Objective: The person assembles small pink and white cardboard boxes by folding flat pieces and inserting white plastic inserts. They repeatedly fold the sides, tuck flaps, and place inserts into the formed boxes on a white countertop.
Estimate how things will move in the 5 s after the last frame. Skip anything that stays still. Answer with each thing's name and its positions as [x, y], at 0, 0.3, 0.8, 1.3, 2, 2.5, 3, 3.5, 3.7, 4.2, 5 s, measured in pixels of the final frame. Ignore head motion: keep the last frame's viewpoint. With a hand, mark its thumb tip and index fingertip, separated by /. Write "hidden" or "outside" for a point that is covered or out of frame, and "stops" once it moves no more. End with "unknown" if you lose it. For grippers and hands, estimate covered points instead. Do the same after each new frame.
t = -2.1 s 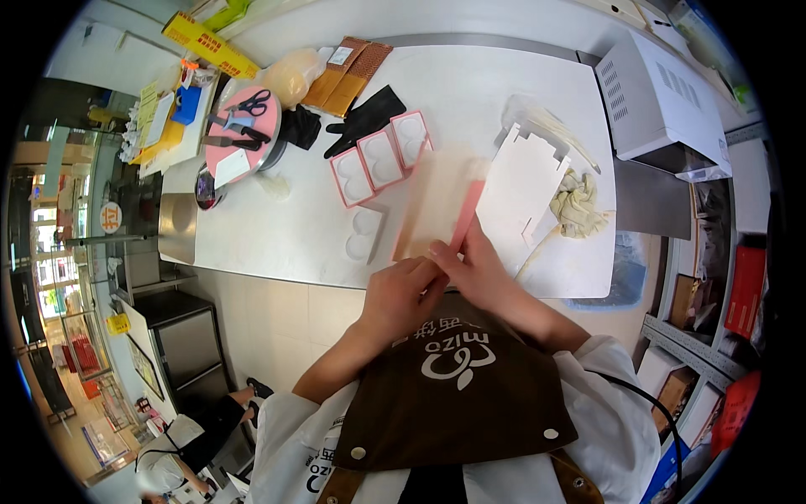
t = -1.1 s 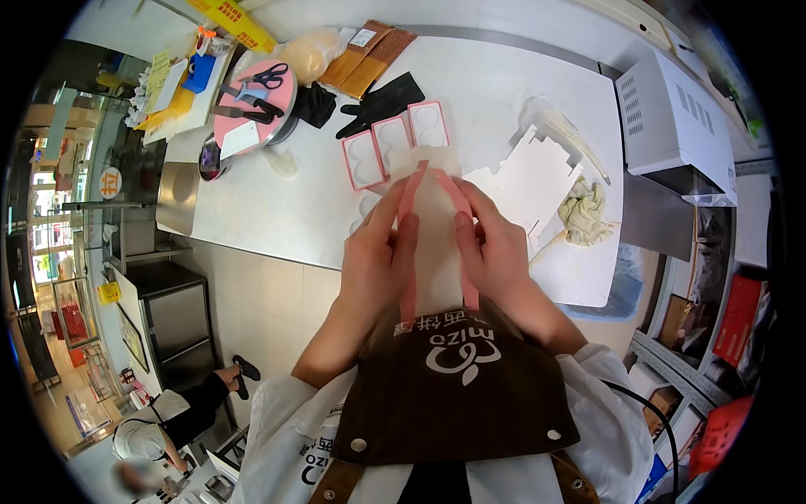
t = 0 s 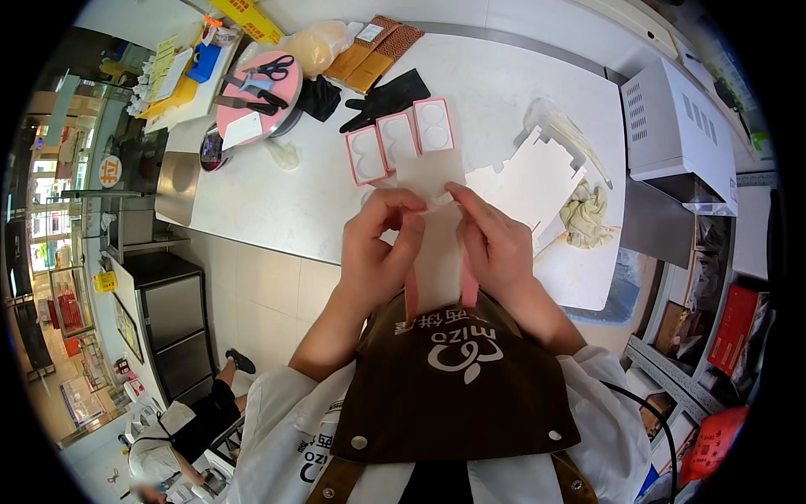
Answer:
pink and white cardboard box: [437, 242] [439, 245] [445, 250] [443, 252] [453, 254] [462, 255] [432, 238] [427, 234] [423, 234] [423, 233] [444, 235]
left hand: [417, 217]/[416, 204] [424, 222]/[418, 208] [439, 230]/[437, 212] [423, 219]/[429, 194] [430, 200]/[445, 187] [441, 207]/[451, 193] [431, 189]/[447, 181] [446, 188]/[449, 174] [440, 180]/[436, 174] [435, 181]/[428, 177] [407, 186]/[397, 191]
right hand: [468, 216]/[455, 182] [466, 219]/[451, 188] [464, 220]/[463, 207] [456, 216]/[457, 204] [462, 203]/[462, 190] [473, 208]/[471, 194] [457, 204]/[462, 193] [449, 196]/[458, 188] [445, 193]/[453, 190] [433, 190]/[447, 182] [456, 210]/[452, 199]

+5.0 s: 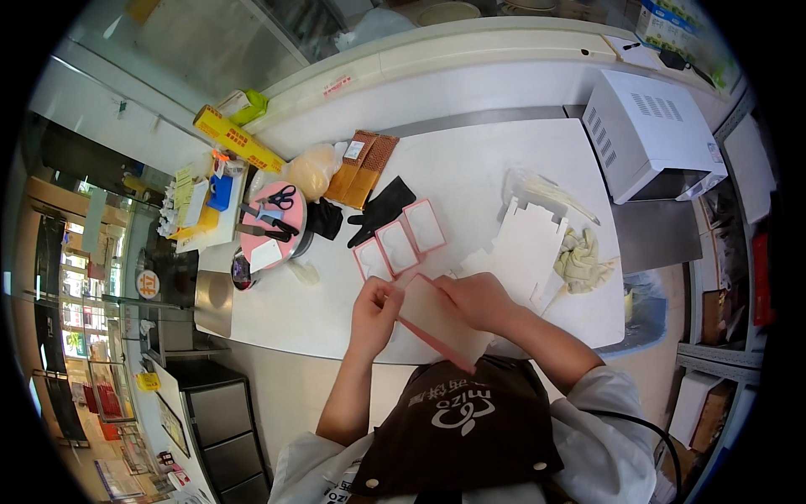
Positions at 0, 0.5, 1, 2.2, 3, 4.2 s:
pink and white cardboard box: [441, 323] [449, 327] [436, 296] [446, 336] stops
left hand: [400, 290]/[394, 296] [423, 317]/[418, 301] [427, 328]/[406, 299] [422, 318]/[426, 300] [425, 317]/[425, 302] [436, 315]/[438, 303]
right hand: [446, 299]/[444, 291] [447, 312]/[444, 305] [470, 289]/[474, 271] [456, 310]/[445, 291] [458, 310]/[447, 290] [459, 315]/[452, 302]

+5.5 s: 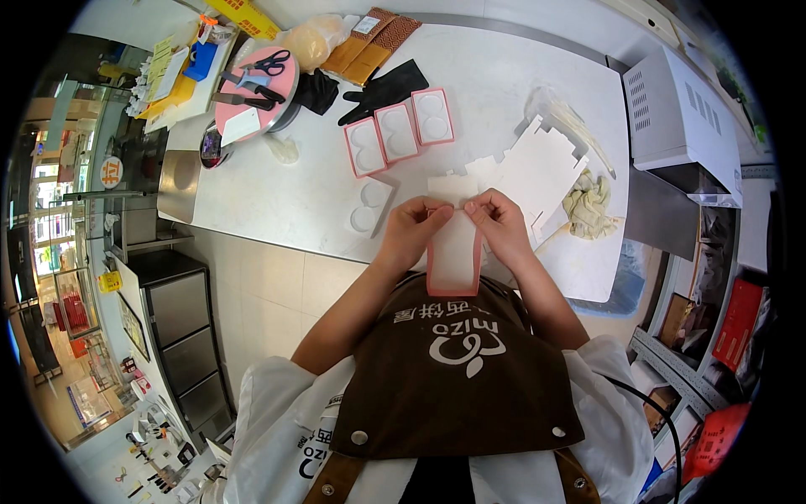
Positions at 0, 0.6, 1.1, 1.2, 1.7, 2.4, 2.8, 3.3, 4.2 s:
pink and white cardboard box: [453, 247] [455, 253] [457, 253] [457, 253] [457, 249] [448, 242] [414, 213] [425, 220] [379, 208]
left hand: [447, 210]/[448, 208] [448, 215]/[446, 211] [456, 216]/[457, 208] [457, 217]/[459, 207] [453, 207]/[454, 202] [440, 195]/[437, 200] [373, 174]/[379, 179] [381, 199]/[379, 197] [356, 227]/[355, 210]
right hand: [466, 206]/[468, 208] [465, 214]/[472, 210] [468, 217]/[473, 212] [470, 218]/[474, 213] [473, 212]/[476, 209] [452, 208]/[453, 197] [462, 221]/[461, 194] [450, 241]/[451, 248] [360, 234]/[349, 222]

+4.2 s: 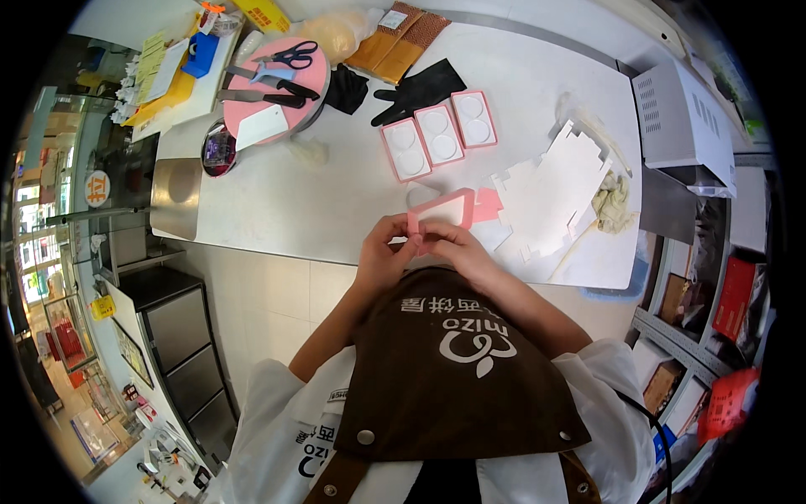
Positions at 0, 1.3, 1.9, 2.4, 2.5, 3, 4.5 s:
pink and white cardboard box: [441, 217] [352, 180] [352, 180] [352, 180] [351, 181] [392, 201] [391, 204]
white plastic insert: hidden [425, 226] [399, 217] [378, 214] [386, 201] [395, 198] [392, 204]
left hand: [416, 237]/[412, 219] [421, 225]/[424, 230] [381, 212]/[388, 217] [355, 206]/[361, 206] [354, 200]/[345, 188] [378, 229]/[371, 189] [384, 234]/[383, 205]
right hand: [426, 246]/[411, 233] [419, 227]/[431, 223] [424, 227]/[440, 214] [399, 199]/[402, 185] [410, 191]/[415, 179] [418, 193]/[423, 173] [415, 209]/[407, 183]

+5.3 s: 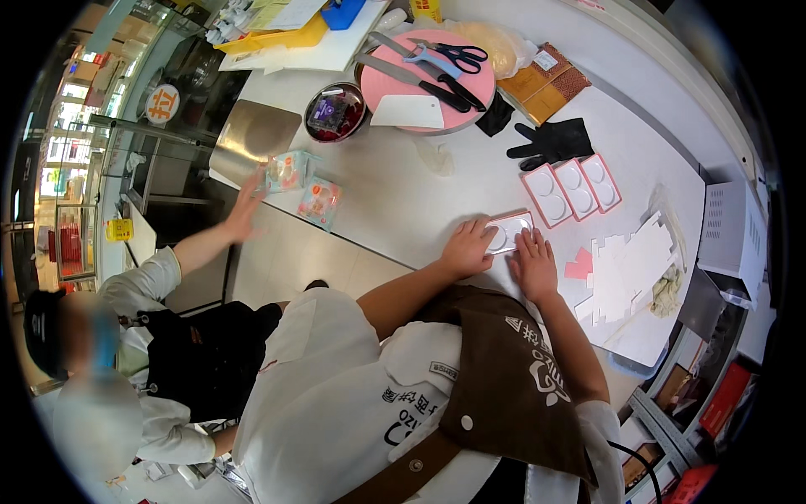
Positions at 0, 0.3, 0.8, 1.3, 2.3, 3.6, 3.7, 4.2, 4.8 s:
pink and white cardboard box: [506, 233] [500, 203] [498, 177] stops
white plastic insert: [506, 233] [501, 202] [498, 177] stops
white plastic insert: hidden hidden [536, 273] [545, 279] [546, 271] [546, 269] [540, 265] [560, 278] [630, 349]
white plastic insert: hidden hidden [536, 272] [543, 277] [544, 269] [543, 268] [539, 263] [573, 279] [649, 361]
teal and orange plastic packet: [287, 170] [287, 170] [287, 170] [285, 175] [341, 163] [365, 163] stops
teal and orange plastic packet: [320, 202] [320, 202] [320, 202] [320, 202] [320, 202] [375, 210] [375, 206] [373, 215] [373, 215]
left hand: [488, 257]/[495, 229] [485, 233]/[485, 206] [417, 193]/[412, 170] [309, 183]/[271, 172] [334, 178]/[322, 166] [389, 230]/[360, 201] [382, 221]/[358, 197] [557, 279]/[559, 278] [631, 351]/[628, 349]
right hand: [515, 259]/[521, 233] [527, 256]/[533, 227] [530, 295]/[547, 263] [544, 302]/[554, 267] [543, 298]/[557, 262] [542, 294]/[556, 260] [539, 293]/[555, 256] [554, 291]/[573, 252] [631, 366]/[641, 316]

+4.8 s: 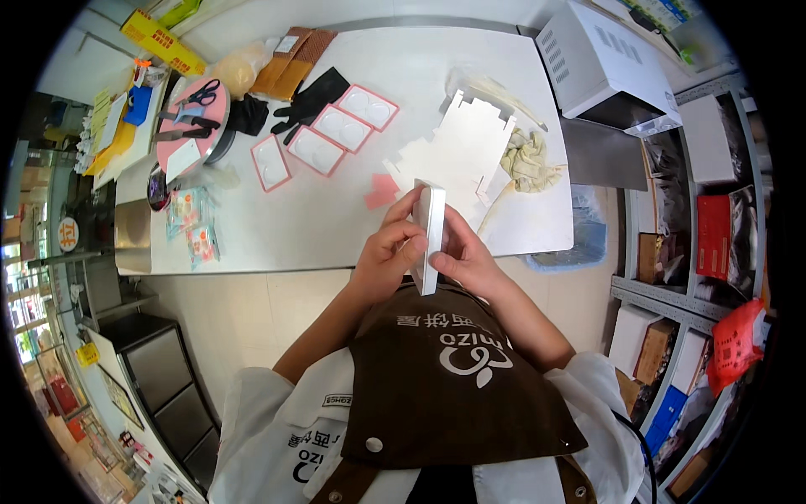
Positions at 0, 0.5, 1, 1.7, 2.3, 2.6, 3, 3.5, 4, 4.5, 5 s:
white plastic insert: [429, 239] [423, 228] [327, 215] [297, 223] stops
white plastic insert: [435, 239] [430, 226] [371, 193] [338, 209] [320, 200] [324, 208] [324, 208] [324, 208] [324, 208] [324, 208] hidden
flat pink and white box blank: [470, 151] [470, 151] [470, 151] [470, 151] [470, 151] [472, 159] [441, 131] [437, 150] [418, 157] [337, 182] [308, 186]
left hand: [424, 240]/[428, 241] [427, 249]/[425, 243] [298, 220]/[312, 220] [298, 242]/[295, 239] [350, 232]/[354, 201] [374, 231]/[375, 212] [369, 195]/[377, 188] [378, 179]/[406, 165] [400, 193]/[410, 197] [361, 214]/[371, 197] [283, 190]/[289, 173]
right hand: [432, 258]/[428, 196] [427, 255]/[415, 194] [371, 195]/[358, 173] [351, 225]/[350, 195] [499, 177]/[504, 174] [501, 161]/[510, 161] [481, 136]/[478, 144] [477, 148]/[468, 150] [460, 147]/[449, 136] [377, 139]/[358, 131] [337, 157]/[332, 140]

